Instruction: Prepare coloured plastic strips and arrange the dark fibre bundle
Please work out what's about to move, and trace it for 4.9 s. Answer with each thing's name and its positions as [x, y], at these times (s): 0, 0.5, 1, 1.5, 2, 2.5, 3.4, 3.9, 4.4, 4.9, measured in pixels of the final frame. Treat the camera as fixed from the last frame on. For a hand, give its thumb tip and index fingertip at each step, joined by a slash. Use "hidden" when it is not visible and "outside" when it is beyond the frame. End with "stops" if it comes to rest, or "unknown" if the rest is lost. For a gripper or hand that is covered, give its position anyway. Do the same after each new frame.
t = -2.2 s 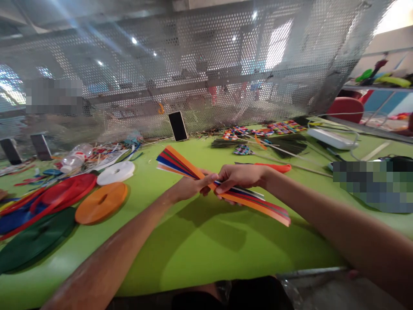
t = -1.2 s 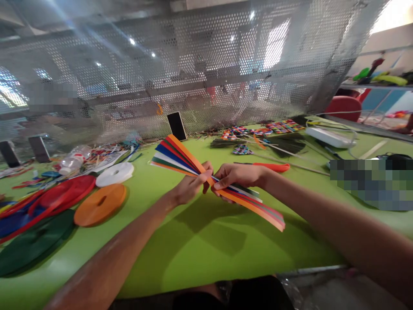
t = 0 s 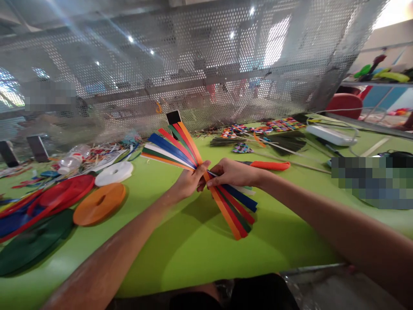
left hand: [210, 163]/[202, 178] [208, 164]/[198, 178] [210, 167]/[197, 184] [209, 165]/[195, 183] [208, 164]/[194, 184] [211, 166]/[199, 184] [211, 170]/[199, 189] [213, 170]/[201, 181] [211, 170]/[200, 180] [209, 171]/[198, 184]
right hand: [205, 188]/[209, 190] [207, 183]/[215, 188] [206, 189]/[222, 185] [207, 183]/[212, 187] [209, 186]/[211, 186] [211, 186]/[213, 185] [211, 186]/[219, 188] [208, 179]/[218, 185] [208, 173]/[213, 180] [212, 163]/[212, 167]

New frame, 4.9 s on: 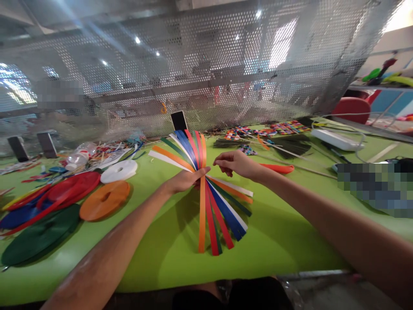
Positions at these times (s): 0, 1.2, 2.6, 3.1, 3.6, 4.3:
bundle of multicoloured plastic strips: [203, 175] [200, 170] [201, 178] [200, 180] [201, 180] [210, 183]
left hand: [212, 171]/[201, 183] [209, 163]/[204, 175] [206, 180]/[195, 183] [206, 178]/[198, 181] [201, 180]/[201, 184] [206, 178]/[205, 181]
right hand: [215, 163]/[215, 167] [213, 169]/[212, 174] [214, 173]/[213, 175] [215, 171]/[208, 164] [235, 163]/[212, 160] [224, 175]/[218, 175]

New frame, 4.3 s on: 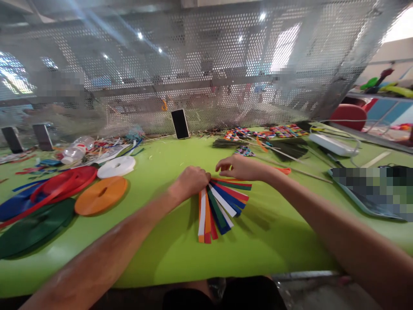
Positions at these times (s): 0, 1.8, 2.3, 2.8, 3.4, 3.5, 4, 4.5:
bundle of multicoloured plastic strips: [208, 183] [209, 174] [216, 167] [216, 161] [216, 159] [216, 157] [205, 177] [202, 170]
right hand: [222, 175]/[216, 175] [195, 175]/[194, 170] unknown

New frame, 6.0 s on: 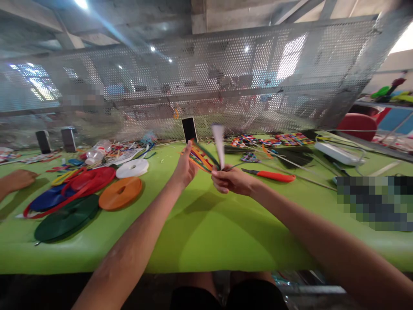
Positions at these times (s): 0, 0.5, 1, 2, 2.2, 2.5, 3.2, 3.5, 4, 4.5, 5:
bundle of multicoloured plastic strips: [217, 170] [225, 163] [232, 156] [235, 157] [232, 158] [229, 159] [226, 162] [227, 161] [228, 153] [211, 139] [212, 138]
left hand: [194, 140]/[195, 147] [195, 152]/[191, 153] [219, 162]/[213, 176] [209, 169]/[204, 175] [203, 163]/[201, 169] [201, 162]/[197, 169] [205, 163]/[194, 170] [208, 168]/[195, 175] [203, 158]/[191, 168] [199, 148]/[190, 162] [195, 145]/[186, 159]
right hand: [211, 174]/[221, 179] [221, 152]/[227, 170] [221, 156]/[221, 166] [248, 133]/[247, 148] [245, 135]/[247, 149] [242, 139]/[244, 150] [250, 132]/[259, 147] [258, 128]/[262, 146] [256, 135]/[261, 147] [224, 152]/[227, 162] [232, 162]/[234, 158]

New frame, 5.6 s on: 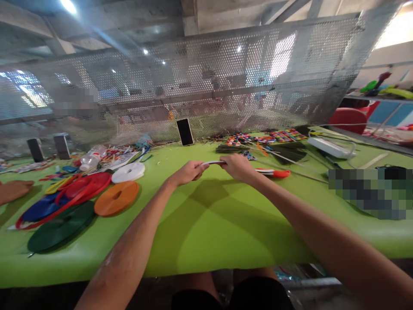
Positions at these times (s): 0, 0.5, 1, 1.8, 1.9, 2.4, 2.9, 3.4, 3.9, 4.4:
bundle of multicoloured plastic strips: [215, 163] [210, 151] [216, 150] [220, 153] [222, 153] [210, 154] [207, 171] [208, 169] [210, 156] [211, 160]
left hand: [209, 165]/[200, 173] [190, 148]/[182, 160] [196, 151]/[186, 163] [207, 156]/[209, 157] [211, 158]/[212, 167] [196, 149]/[188, 162] [194, 158]/[187, 155] [197, 159]/[196, 156] [195, 155]/[188, 166] [194, 160]/[183, 169]
right hand: [222, 162]/[222, 164] [222, 148]/[234, 157] [234, 145]/[246, 148] [234, 139]/[244, 144] [231, 139]/[242, 145] [224, 149]/[235, 156] [214, 168]/[224, 172] [218, 159]/[229, 164] [227, 148]/[234, 157] [227, 152]/[230, 159]

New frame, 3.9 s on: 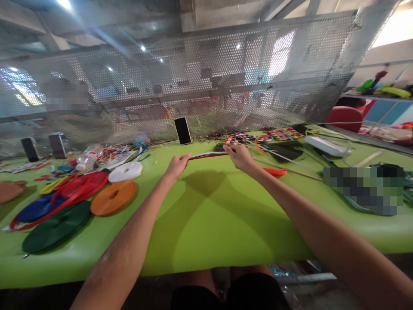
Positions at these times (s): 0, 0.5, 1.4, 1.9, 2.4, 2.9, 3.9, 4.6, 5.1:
bundle of multicoloured plastic strips: [207, 155] [208, 159] [207, 163] [206, 159] [209, 166] [212, 171] [209, 170] [208, 173] [210, 174]
left hand: [192, 154]/[186, 165] [192, 159]/[181, 168] [190, 159]/[178, 166] [189, 150]/[178, 157] [198, 155]/[187, 162] [212, 165]/[200, 170] [208, 158]/[200, 160] [209, 159]/[201, 154] [208, 155]/[204, 161]
right hand: [225, 146]/[232, 156] [225, 151]/[227, 158] [223, 157]/[229, 165] [220, 153]/[233, 164] [220, 150]/[231, 154] [214, 160]/[223, 163] [205, 160]/[218, 159] [208, 162]/[212, 163] [210, 160]/[216, 162]

